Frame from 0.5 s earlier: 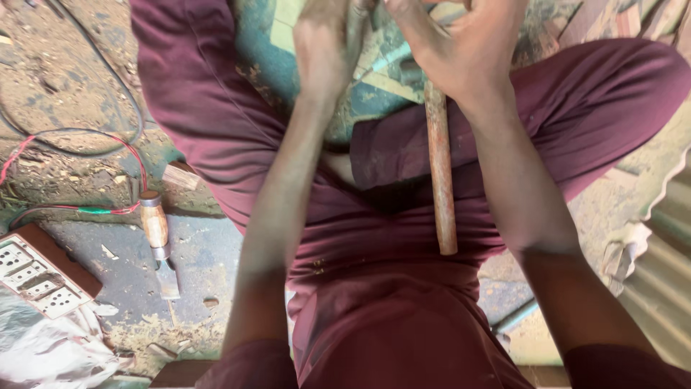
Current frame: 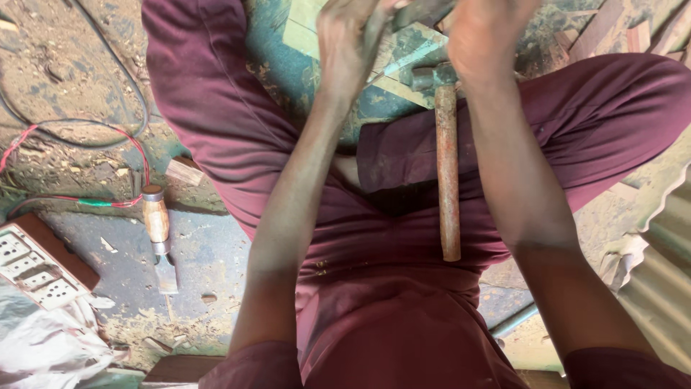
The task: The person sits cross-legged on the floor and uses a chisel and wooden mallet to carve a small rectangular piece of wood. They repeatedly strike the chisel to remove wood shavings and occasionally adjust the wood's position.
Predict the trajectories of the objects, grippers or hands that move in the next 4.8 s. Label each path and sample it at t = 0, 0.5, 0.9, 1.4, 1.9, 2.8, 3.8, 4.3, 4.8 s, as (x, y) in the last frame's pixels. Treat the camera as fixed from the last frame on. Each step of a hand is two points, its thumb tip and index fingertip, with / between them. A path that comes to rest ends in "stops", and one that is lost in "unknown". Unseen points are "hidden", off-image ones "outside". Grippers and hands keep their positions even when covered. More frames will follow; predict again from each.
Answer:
large chisel with metal-ringed wooden handle: (437, 9) (463, 6) (493, 3) outside (488, 9) (486, 32) (461, 27) (455, 2) (485, 33)
small rectangular wood piece: hidden (403, 0) (406, 15) (403, 11) (390, 6) outside outside outside outside
left hand: (394, 1)/(392, 2) (386, 7)/outside (396, 18)/(403, 17) (390, 21)/(398, 1) outside outside/(361, 17) outside/(361, 7) outside/(352, 18) outside/(358, 13)

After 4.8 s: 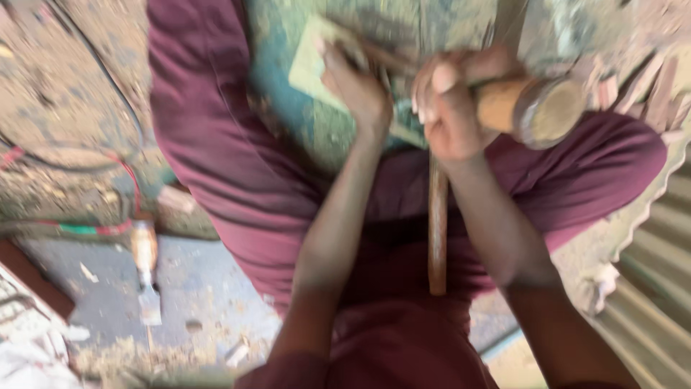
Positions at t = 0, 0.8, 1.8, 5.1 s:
large chisel with metal-ringed wooden handle: (484, 103) (596, 71) (625, 62) hidden
hammer with wooden handle: (437, 203) (437, 203) (437, 203) (446, 185)
left hand: (334, 46)/(364, 68) (384, 23)/(379, 22) (408, 17)/outside unknown
right hand: (441, 68)/(446, 68) (628, 44)/(596, 51) (666, 23)/(626, 43) (420, 151)/(437, 132)

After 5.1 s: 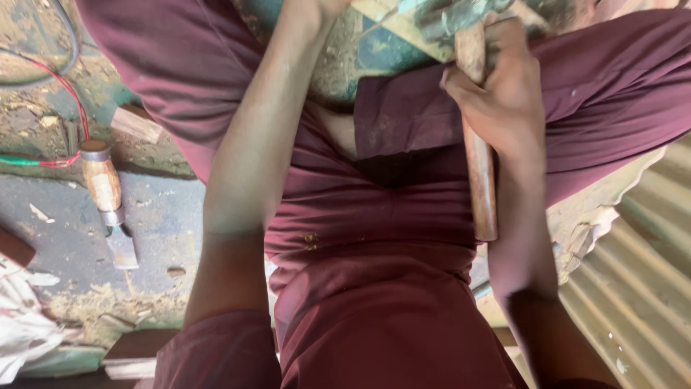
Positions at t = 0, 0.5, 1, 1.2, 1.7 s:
hammer with wooden handle: (476, 121) (621, 59) (604, 11) (689, 122) (623, 20)
right hand: (457, 73)/(485, 46) (546, 56)/outside (536, 32)/outside (559, 62)/outside (541, 58)/outside

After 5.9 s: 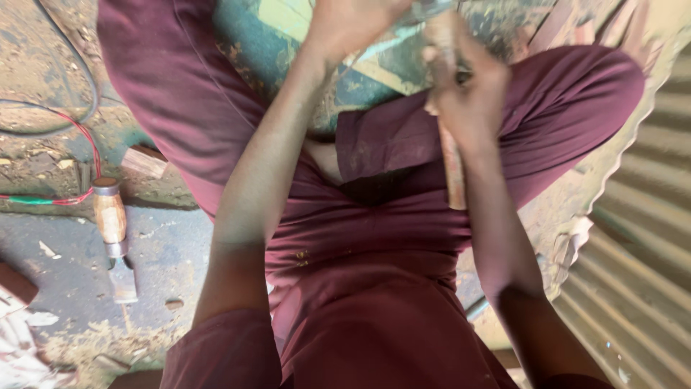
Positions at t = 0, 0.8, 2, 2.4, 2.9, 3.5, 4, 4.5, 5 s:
hammer with wooden handle: (447, 103) (625, 152) (448, 144) (421, 147) stops
small rectangular wood piece: hidden hidden (367, 33) (396, 46) (396, 68) (398, 46) (379, 38) (392, 48) (389, 40)
right hand: (436, 52)/(442, 21) (507, 93)/(521, 72) (420, 92)/(428, 66) (420, 37)/(409, 55) (416, 74)/(412, 87) (386, 45)/(386, 28) (372, 44)/(373, 31) (379, 45)/(377, 38) (384, 33)/(375, 14)

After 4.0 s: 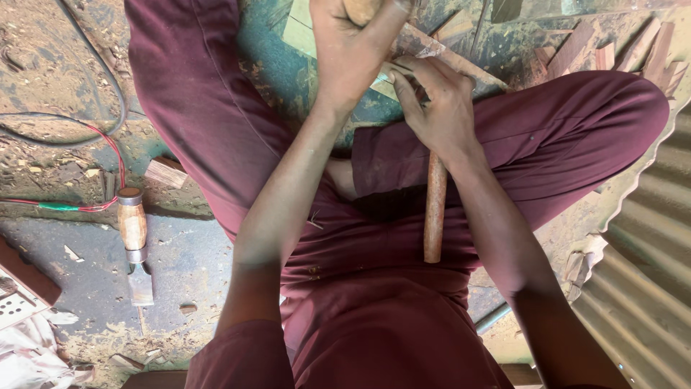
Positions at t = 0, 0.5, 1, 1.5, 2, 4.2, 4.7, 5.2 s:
large chisel with metal-ringed wooden handle: (364, 11) (389, 18) (396, 8) outside (355, 4) hidden hidden hidden
small rectangular wood piece: (398, 68) (411, 77) (407, 70) (404, 62) (401, 55) hidden hidden (409, 50)
left hand: outside/(390, 27) (438, 4)/(433, 9) outside/(430, 3) outside outside/(385, 8) unknown
right hand: (391, 74)/(392, 62) (398, 75)/(396, 68) (404, 66)/(395, 50) (402, 60)/(396, 50) (412, 55)/(415, 42) (404, 62)/(393, 50) (404, 52)/(412, 59) (414, 58)/(411, 39)

